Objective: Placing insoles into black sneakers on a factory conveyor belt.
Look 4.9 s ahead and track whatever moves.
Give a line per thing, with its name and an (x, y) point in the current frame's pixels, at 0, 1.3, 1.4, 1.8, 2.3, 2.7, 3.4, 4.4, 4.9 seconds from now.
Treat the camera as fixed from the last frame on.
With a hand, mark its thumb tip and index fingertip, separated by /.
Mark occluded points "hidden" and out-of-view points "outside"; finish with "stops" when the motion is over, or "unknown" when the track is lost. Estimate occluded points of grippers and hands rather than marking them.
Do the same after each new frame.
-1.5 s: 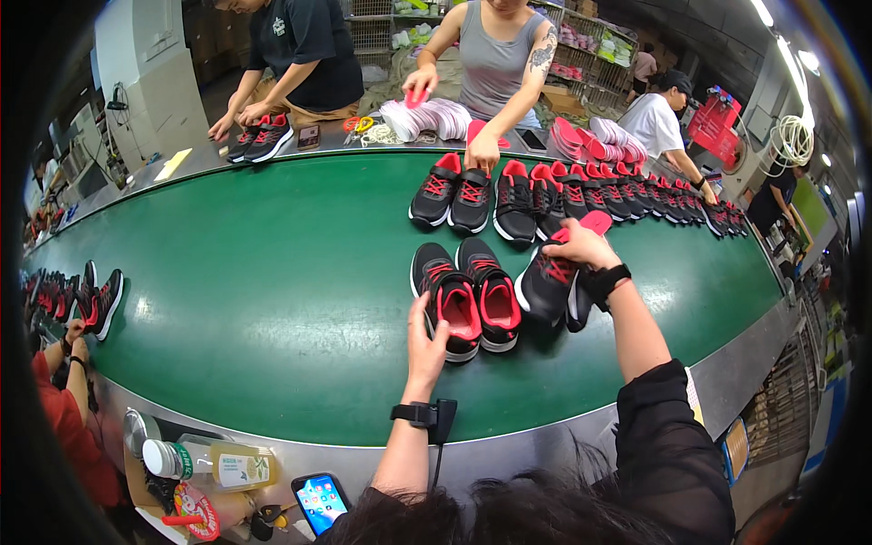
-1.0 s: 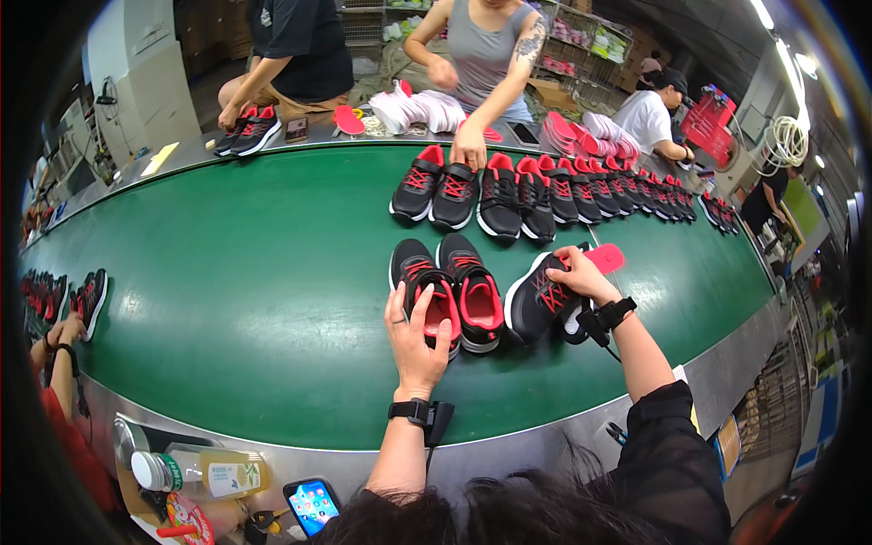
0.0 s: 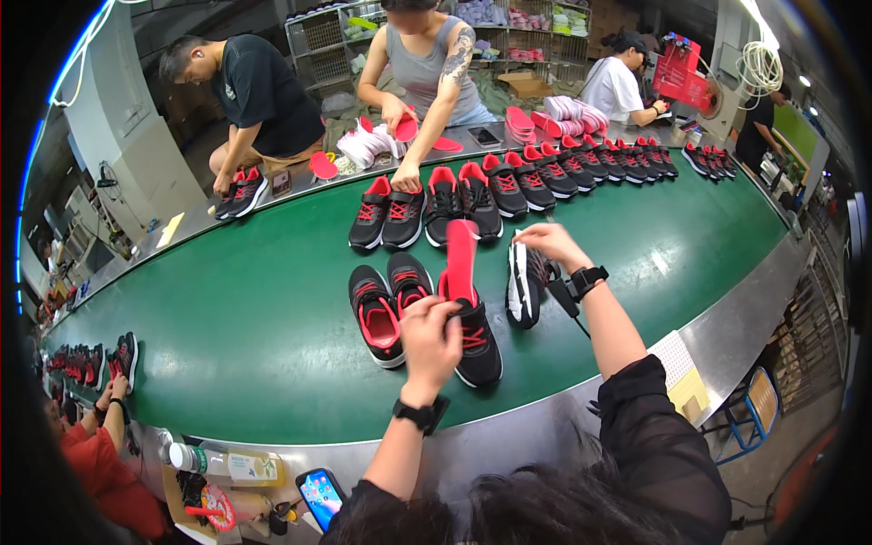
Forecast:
pair of black and red sneakers: (392, 307) (401, 354) (415, 389) (454, 469) (462, 463) stops
black sneaker with red laces: (471, 335) (543, 266) (591, 255) (701, 333) (655, 403) (659, 400) (654, 415) stops
black sneaker with red laces: (526, 283) (577, 311) (609, 302) (704, 375) (619, 446) (612, 451) stops
red insole with white underside: (462, 259) (603, 224) (660, 234) (757, 321) (686, 419) (707, 402) (702, 412) (678, 412) (685, 416)
left hand: (456, 323)/(454, 308) (429, 384)/(404, 362) (441, 425)/(414, 404) (502, 519)/(474, 494) (610, 426)/(591, 403) (651, 418)/(648, 404) (668, 406)/(663, 403) (666, 422)/(664, 416) (660, 400)/(652, 396)
right hand: (517, 244)/(518, 230) (569, 256)/(565, 252) (620, 245)/(612, 244) (726, 326)/(718, 321) (671, 433)/(654, 414) (713, 402)/(724, 385) (714, 420)/(719, 416) (686, 421)/(689, 419) (692, 413)/(696, 415)

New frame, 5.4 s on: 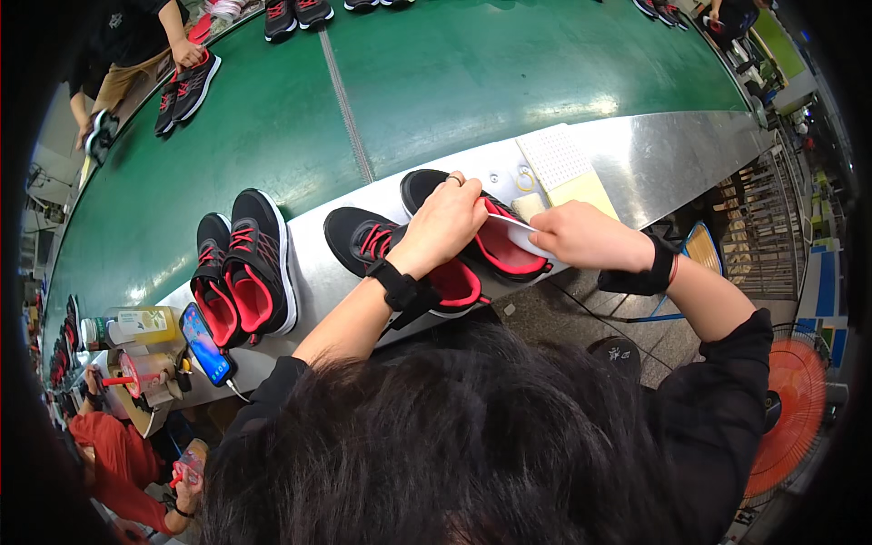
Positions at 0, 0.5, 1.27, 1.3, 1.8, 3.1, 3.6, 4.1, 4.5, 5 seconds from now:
black sneaker with red laces: (473, 223) (468, 222) (460, 221) (462, 218) (454, 192) (447, 200) (464, 203) stops
red insole with white underside: (525, 234) (560, 251) (511, 236) (514, 236) (589, 217) (562, 219) (523, 216) (545, 229) (562, 231) (554, 216)
left hand: (478, 200)/(471, 198) (484, 216)/(486, 204) (486, 215)/(474, 202) (484, 214)/(473, 200) (472, 187)/(460, 177) (484, 197)/(470, 190) (484, 197)/(470, 187) (486, 200)/(476, 190) stops
right hand: (534, 237)/(545, 242) (542, 269)/(539, 259) (506, 244)/(524, 245) (506, 241)/(522, 243) (597, 214)/(581, 238) (513, 229)/(501, 217) (512, 214)/(520, 216) (530, 221)/(528, 223) (529, 243)/(525, 228) (521, 230)/(511, 225)

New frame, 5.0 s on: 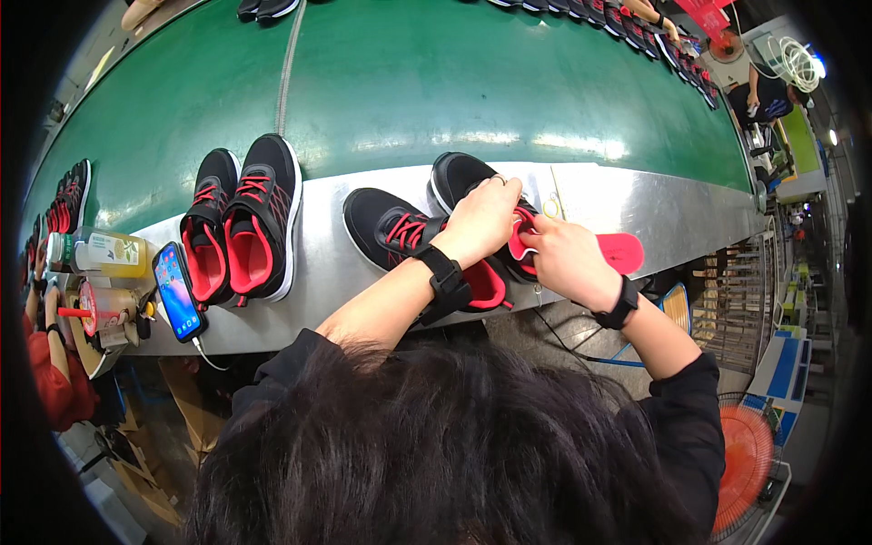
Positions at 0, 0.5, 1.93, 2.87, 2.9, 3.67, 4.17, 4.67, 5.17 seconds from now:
black sneaker with red laces: (490, 213) (494, 212) (504, 226) stops
red insole with white underside: (575, 247) (561, 239) (546, 254) (580, 261) (579, 261) (619, 236) (572, 279) (643, 243) (597, 297)
left hand: (510, 213)/(509, 201) (508, 210)/(506, 197) (515, 225)/(518, 203) (517, 228)/(513, 212) (517, 228)/(513, 212) (513, 234)/(520, 216) (516, 230)/(516, 218) (512, 231)/(522, 215) (514, 238)/(522, 213)
right hand: (541, 252)/(532, 245) (557, 245)/(552, 241) (561, 263)/(550, 254) (579, 250)/(574, 267) (576, 251)/(572, 267) (609, 244)/(593, 250) (544, 272)/(550, 268) (631, 242)/(621, 246) (606, 247)/(593, 258)

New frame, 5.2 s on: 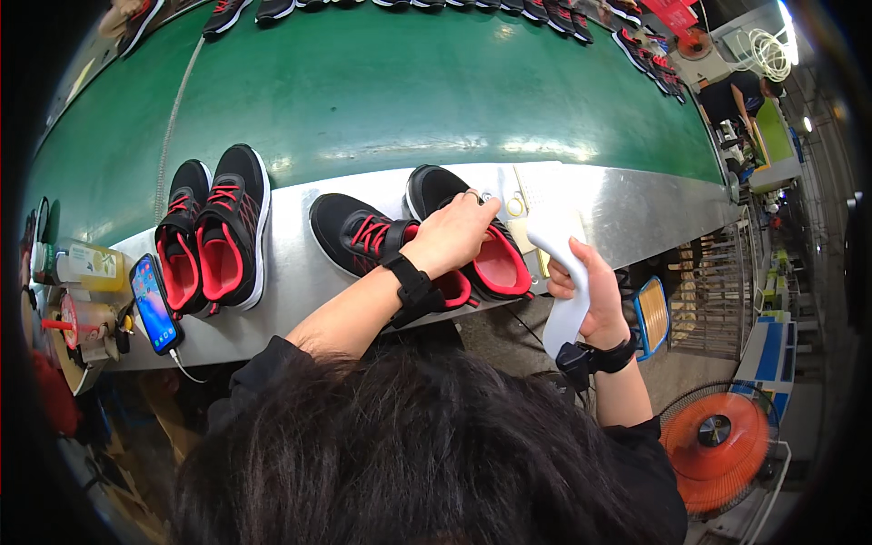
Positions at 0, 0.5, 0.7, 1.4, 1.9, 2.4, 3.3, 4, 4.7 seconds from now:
red insole with white underside: (565, 289) (553, 286) (549, 284) (549, 281) (551, 256) (562, 266) (575, 263) (566, 263) (560, 290)
right hand: (571, 238)/(559, 251) (527, 283)/(524, 262) (513, 281)/(512, 262) (515, 275)/(522, 273) (549, 261)/(549, 259) (557, 257)/(553, 268) (578, 247)/(571, 262) (559, 253)/(549, 263) (529, 276)/(530, 279)

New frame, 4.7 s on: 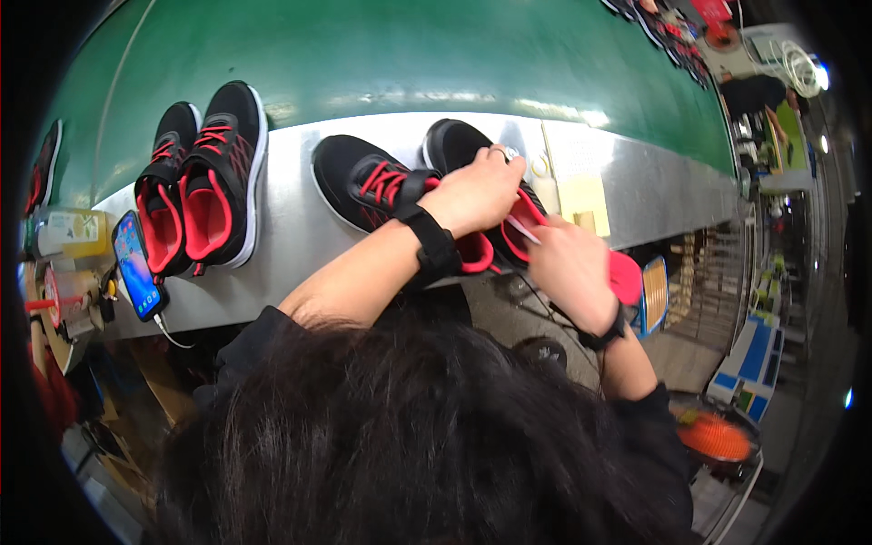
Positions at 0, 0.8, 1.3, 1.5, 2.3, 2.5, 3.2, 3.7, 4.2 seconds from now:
black sneaker with red laces: (484, 187) (476, 186) (479, 192) (481, 188) (472, 177) (467, 177) (474, 178) (470, 172) (466, 172)
red insole with white underside: (579, 259) (570, 233) (609, 240) (558, 215) (519, 205) (519, 203) (594, 248) (545, 256) (498, 227)
left hand: (507, 195)/(504, 168) (498, 192)/(498, 168) (499, 195)/(494, 169) (513, 203)/(511, 179) (496, 210)/(502, 199) (481, 213)/(484, 206) (495, 201)/(499, 194) (497, 187)/(491, 176) (507, 184)/(496, 172)
right hand: (547, 241)/(548, 244) (553, 216)/(550, 208) (625, 207)/(603, 211) (544, 212)/(554, 202) (495, 216)/(505, 196) (503, 214)/(528, 198) (575, 257)/(603, 233) (539, 291)/(551, 239) (490, 241)/(515, 202)

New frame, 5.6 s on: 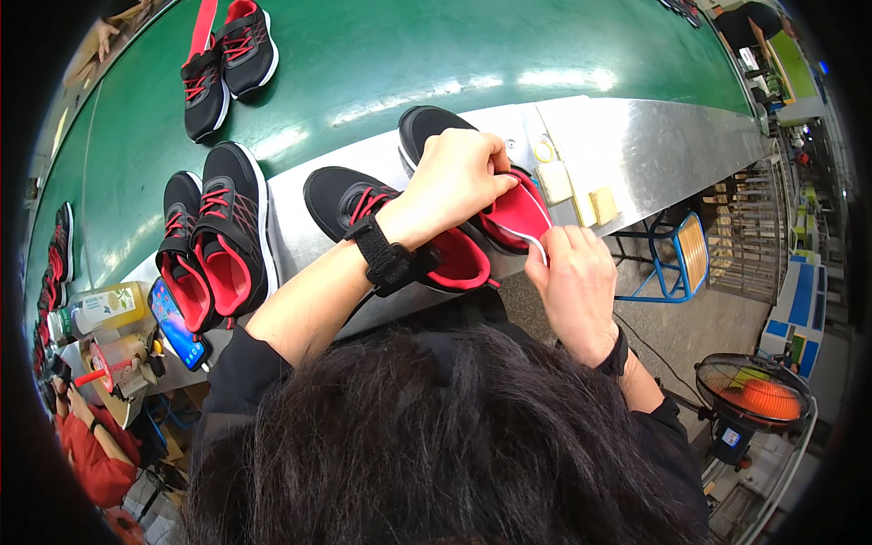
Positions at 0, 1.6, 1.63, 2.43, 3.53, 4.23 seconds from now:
red insole with white underside: (526, 221) (576, 249) (577, 251) (554, 222) (509, 187) (502, 192)
right hand: (534, 249)/(549, 248) (546, 256)/(561, 239) (552, 255)/(561, 244) (506, 218)/(515, 186) (510, 201)/(514, 198) (521, 208)/(519, 206)

